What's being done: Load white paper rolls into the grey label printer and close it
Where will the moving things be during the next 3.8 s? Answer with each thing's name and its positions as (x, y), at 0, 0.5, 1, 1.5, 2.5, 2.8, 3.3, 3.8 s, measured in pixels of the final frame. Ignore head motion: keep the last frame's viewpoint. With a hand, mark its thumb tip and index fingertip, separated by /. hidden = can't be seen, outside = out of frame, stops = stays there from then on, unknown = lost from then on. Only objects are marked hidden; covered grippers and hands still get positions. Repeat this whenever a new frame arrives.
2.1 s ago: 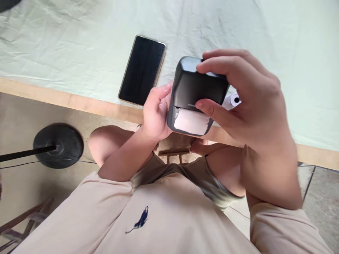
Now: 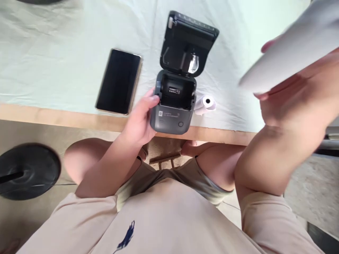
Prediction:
grey label printer: (176, 95) (178, 92) (175, 94) (177, 97) (179, 98) (179, 101) (177, 102) (179, 101)
white paper roll with wide black core: (291, 51) (233, 89) (236, 92) stops
white paper roll with narrow core: (205, 104) (205, 104) (202, 97) (190, 94) (179, 106) (179, 120) (175, 121) (181, 101)
left hand: (161, 93)/(167, 92) (164, 91)/(169, 90) (161, 91)/(168, 91) (170, 97)/(170, 86) (179, 114)/(170, 94) (181, 113)/(171, 89) (158, 88)/(162, 95) (157, 86)/(165, 94)
right hand: (285, 52)/(287, 20) (228, 103)/(237, 77) (202, 106)/(194, 85) (189, 102)/(185, 87) unknown

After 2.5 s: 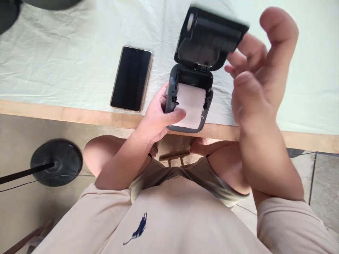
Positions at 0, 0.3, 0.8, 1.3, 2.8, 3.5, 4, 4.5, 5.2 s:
white paper roll with wide black core: (257, 82) (257, 82) (257, 82) (257, 82) (257, 82) (265, 61) (216, 83) (187, 95) (189, 118)
white paper roll with narrow core: (191, 101) (190, 116) (187, 117) (193, 95) (222, 98) stops
left hand: (191, 110)/(181, 89) (194, 109)/(182, 84) (169, 83)/(174, 90) (168, 80)/(176, 89) (175, 84)/(178, 86) (181, 84)/(181, 84) (188, 90)/(181, 83) (181, 88)/(179, 85) (184, 102)/(179, 82)

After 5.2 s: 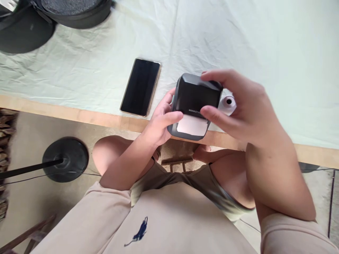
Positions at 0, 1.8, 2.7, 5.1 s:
grey label printer: (194, 107) (193, 101) (190, 96) (196, 115)
white paper roll with wide black core: (192, 126) (192, 104) (268, 82) (248, 92)
left hand: (188, 110)/(185, 91) (180, 101)/(184, 99) (175, 96)/(180, 99) (117, 83)/(121, 89)
right hand: (202, 113)/(194, 88) (190, 121)/(187, 95) (261, 84)/(275, 70) (191, 127)/(192, 103)

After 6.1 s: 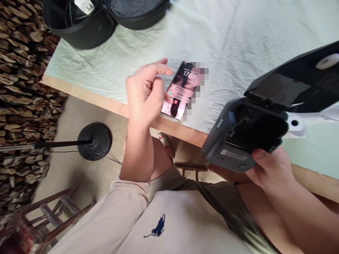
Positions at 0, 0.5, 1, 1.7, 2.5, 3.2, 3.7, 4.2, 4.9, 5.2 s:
grey label printer: (250, 130) (251, 132) (249, 131) (252, 131) (246, 124) (225, 112) (229, 120) (237, 116) stops
white paper roll with narrow core: (296, 126) (296, 126) (296, 126) (296, 126) (296, 126) (287, 118) outside outside (247, 119) (257, 117)
left hand: (161, 83)/(175, 78) (150, 73)/(147, 84) (155, 69)/(154, 98) (190, 92)/(184, 59) (265, 90)/(247, 93) (199, 76)/(237, 89) (215, 84)/(236, 96) (232, 92)/(235, 89) (237, 92)/(239, 88) (237, 94)/(239, 89)
right hand: (245, 145)/(241, 113) (243, 146)/(244, 112) (242, 146)/(244, 112) (244, 147)/(241, 121) (242, 146)/(240, 114) (269, 126)/(306, 104) (323, 130)/outside (334, 118)/outside (248, 122)/(240, 118) (254, 118)/(248, 117)

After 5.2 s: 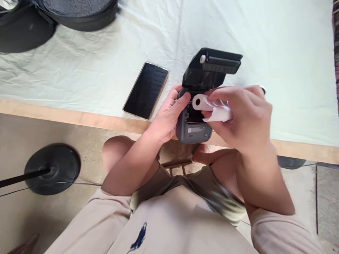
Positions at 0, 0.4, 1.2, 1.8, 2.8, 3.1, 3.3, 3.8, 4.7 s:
grey label printer: (197, 109) (195, 109) (192, 104) (193, 101) (200, 118) (205, 108) (205, 109) (204, 108) (210, 111)
white paper roll with narrow core: (209, 105) (200, 109) (195, 107) (195, 109) (204, 134) (205, 126) (206, 127) (207, 126) (209, 108)
left hand: (191, 89)/(191, 85) (191, 89)/(191, 88) (197, 110)/(184, 86) (171, 80)/(178, 75) (201, 105)/(191, 84) (190, 90)/(209, 92) (192, 89)/(198, 94) (187, 92)/(199, 93) (187, 91)/(202, 95)
right hand: (206, 106)/(202, 106) (203, 106)/(196, 107) (211, 108)/(219, 103) (192, 125)/(195, 104) (207, 110)/(201, 106) (215, 103)/(206, 97) (208, 108)/(206, 97) (215, 104)/(206, 84) (248, 86)/(251, 86)

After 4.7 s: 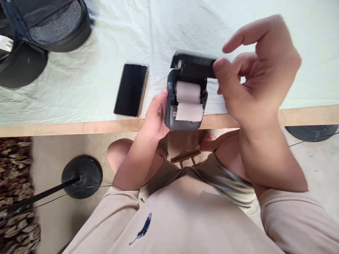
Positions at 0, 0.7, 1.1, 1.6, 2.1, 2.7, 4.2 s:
grey label printer: (188, 95) (190, 94) (177, 88) (176, 87) (177, 89) (177, 90) (180, 94)
white paper roll with wide black core: (235, 67) (235, 67) (235, 67) (235, 67) (249, 47) (248, 60) (187, 92)
white paper roll with narrow core: (189, 92) (191, 98) (243, 55) (205, 79) (205, 79) (205, 79) hidden
left hand: (162, 82)/(180, 82) (173, 88)/(178, 92) (152, 76)/(165, 83) (156, 84)/(163, 85) (158, 83)/(166, 85) (158, 83)/(167, 86) (176, 88)/(177, 85)
right hand: (207, 59)/(215, 59) (198, 101)/(188, 89) (224, 69)/(239, 49) (239, 67)/(248, 41) (233, 61)/(258, 28) (237, 58)/(233, 47) (194, 87)/(185, 91)

